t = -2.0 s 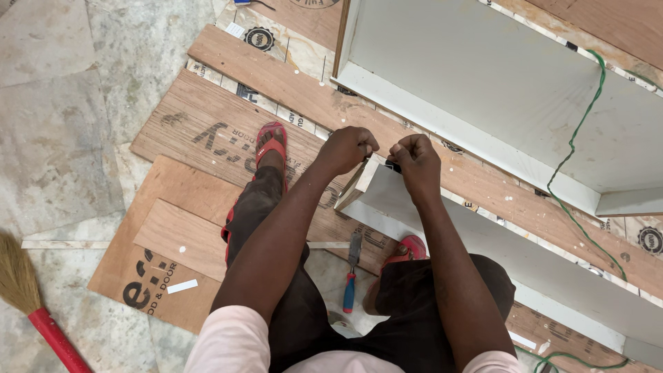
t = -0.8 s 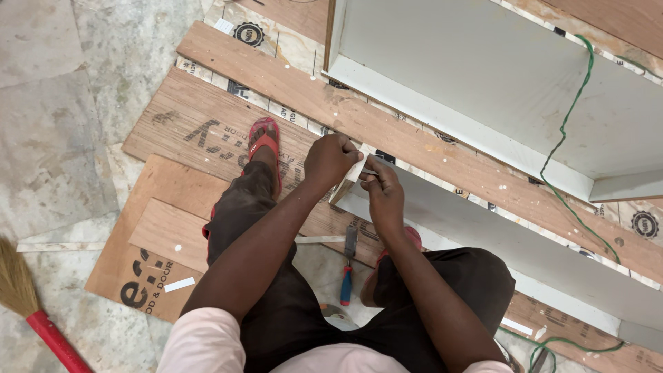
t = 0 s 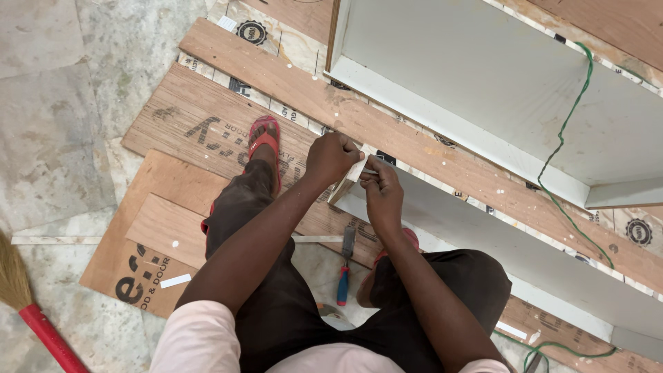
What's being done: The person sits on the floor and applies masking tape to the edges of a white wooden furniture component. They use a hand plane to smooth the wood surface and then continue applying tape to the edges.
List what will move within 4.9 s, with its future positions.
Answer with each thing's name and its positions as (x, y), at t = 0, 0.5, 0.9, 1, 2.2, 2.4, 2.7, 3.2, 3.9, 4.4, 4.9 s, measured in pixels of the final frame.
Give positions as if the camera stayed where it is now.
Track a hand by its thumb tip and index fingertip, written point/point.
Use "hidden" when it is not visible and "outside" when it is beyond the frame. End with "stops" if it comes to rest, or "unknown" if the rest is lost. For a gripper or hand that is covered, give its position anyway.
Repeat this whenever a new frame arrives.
left hand: (363, 155)/(353, 157) (361, 153)/(353, 154) (361, 149)/(353, 151) (361, 148)/(354, 150) (358, 140)/(348, 145) (353, 135)/(350, 134) (362, 122)/(350, 130) (371, 149)/(356, 137) (356, 133)/(348, 131) (357, 134)/(348, 133) (358, 125)/(360, 119)
right hand: (372, 179)/(369, 157) (371, 178)/(370, 155) (368, 175)/(369, 153) (370, 174)/(369, 153) (370, 163)/(368, 163) (359, 167)/(367, 157) (355, 172)/(372, 153) (358, 162)/(370, 150) (367, 153)/(371, 155) (377, 151)/(376, 159) (383, 162)/(385, 159)

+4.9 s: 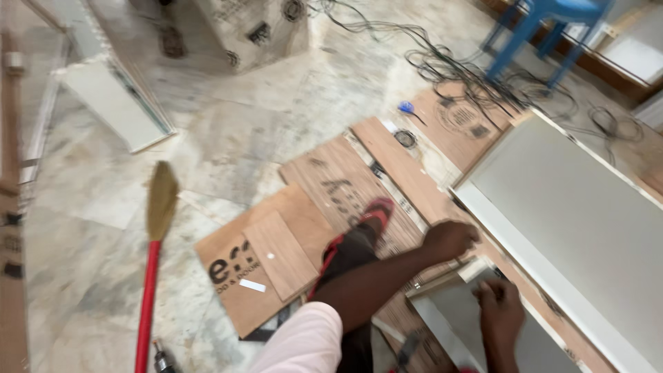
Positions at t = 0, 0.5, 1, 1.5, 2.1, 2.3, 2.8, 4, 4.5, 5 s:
left hand: (475, 246)/(478, 242) (472, 256)/(465, 252) (462, 276)/(475, 253) (475, 266)/(474, 258) (462, 271)/(471, 257) (466, 271)/(470, 259) (469, 267)/(467, 258) (464, 267)/(467, 251) (457, 231)/(449, 241) (470, 255)/(454, 255)
right hand: (486, 288)/(488, 287) (477, 281)/(480, 279) (498, 272)/(530, 256) (470, 274)/(489, 263) (448, 283)/(487, 258) (452, 282)/(488, 255) (448, 279)/(488, 252) (450, 279)/(498, 253) (451, 291)/(489, 254) (510, 284)/(507, 307)

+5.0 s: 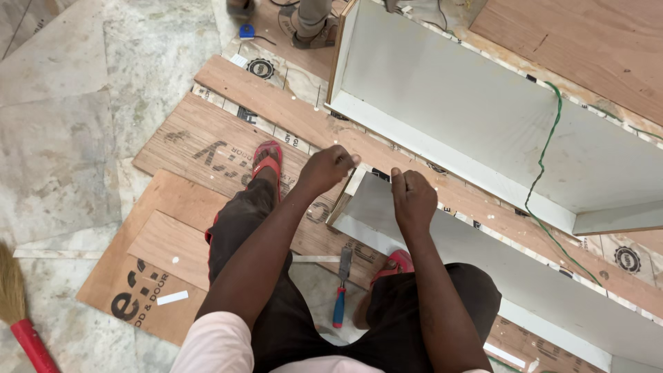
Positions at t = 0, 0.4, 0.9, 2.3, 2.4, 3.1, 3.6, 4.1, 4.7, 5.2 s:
metal hand plane with red handles: (392, 5) (392, 5) outside (529, 31) (526, 49) (480, 103) (370, 180) (359, 158) (363, 175) (395, 155)
left hand: (356, 160)/(345, 166) (358, 93)/(361, 93) (382, 9)/(350, 8) (363, 77)/(394, 67) (361, 89)/(395, 81) (351, 137)/(384, 116) (375, 164)/(358, 168) (370, 95)/(352, 106) (372, 111)/(382, 64) (387, 112)/(400, 119)
right hand: (395, 170)/(400, 191) (395, 168)/(405, 163) (381, 170)/(392, 162) (390, 155)/(393, 151) (390, 156)/(393, 152) (393, 151)/(396, 147) (453, 170)/(413, 139) (435, 169)/(396, 149) (347, 216)/(390, 152) (359, 200)/(412, 151)

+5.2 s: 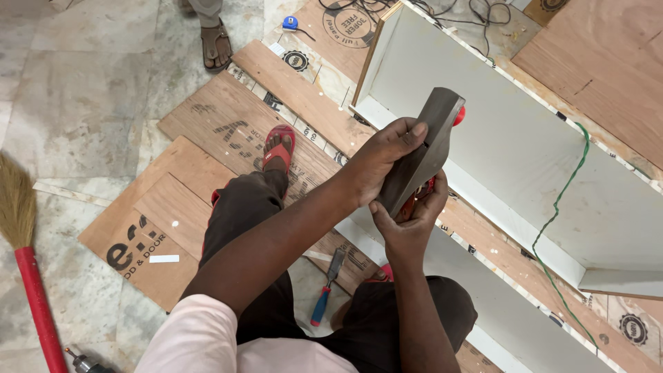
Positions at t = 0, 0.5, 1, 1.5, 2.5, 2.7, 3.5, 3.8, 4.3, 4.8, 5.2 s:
metal hand plane with red handles: (423, 155) (425, 156) (428, 155) (431, 158) (237, 115) (202, 151) (227, 178) (225, 178) (232, 192) stops
left hand: (420, 123)/(431, 133) (420, 134)/(432, 134) (425, 131)/(435, 132) (363, 121)/(368, 139) (250, 143)/(238, 120) (218, 170)/(205, 162) (233, 192)/(229, 193) (231, 191)/(222, 188) (298, 151)/(295, 152) (360, 198)/(348, 181) (363, 237)/(340, 199)
right hand: (373, 203)/(436, 167) (374, 205)/(438, 169) (376, 203)/(440, 168) (380, 204)/(442, 167) (367, 203)/(389, 175) (365, 201)/(379, 177) (374, 177)/(389, 161) (371, 175)/(384, 163) (376, 186)/(384, 175) stops

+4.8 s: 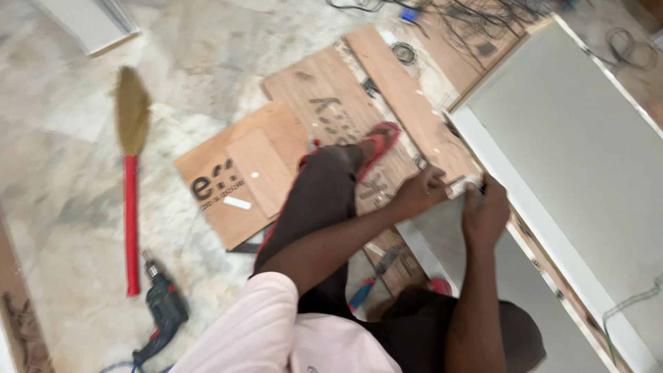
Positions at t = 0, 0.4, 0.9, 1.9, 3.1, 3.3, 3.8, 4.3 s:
left hand: (450, 193)/(440, 174) (440, 230)/(427, 189) (443, 239)/(423, 200) (442, 228)/(435, 191) (471, 194)/(466, 187) (469, 201)/(470, 194) (476, 202)/(473, 200) (449, 219)/(474, 194)
right hand: (470, 187)/(486, 177) (470, 184)/(482, 175) (479, 202)/(484, 184) (473, 193)/(479, 177) (488, 222)/(491, 213) (484, 220)/(489, 210) (467, 213)/(488, 204) (452, 209)/(484, 204)

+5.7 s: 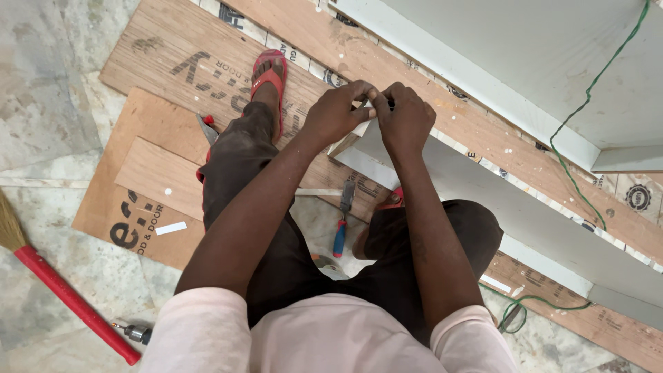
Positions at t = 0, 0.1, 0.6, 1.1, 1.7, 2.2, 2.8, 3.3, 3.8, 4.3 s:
roll of cream masking tape: hidden hidden hidden hidden hidden (474, 227) (427, 235) (495, 228) (536, 146) (464, 106)
left hand: (374, 114)/(372, 96) (378, 106)/(370, 94) (365, 128)/(372, 89) (368, 119)/(369, 95) (367, 109)/(359, 100) (375, 117)/(377, 109) (356, 98)/(357, 94) (411, 103)/(406, 88) (470, 100)/(455, 103) (436, 96)/(431, 76)
right hand: (373, 93)/(387, 105) (384, 86)/(385, 94) (363, 108)/(382, 99) (366, 101)/(380, 101) (523, 162)/(515, 156) (485, 270)/(480, 269) (404, 253)/(404, 251) (472, 242)/(475, 240) (517, 191)/(536, 206) (461, 139)/(484, 150)

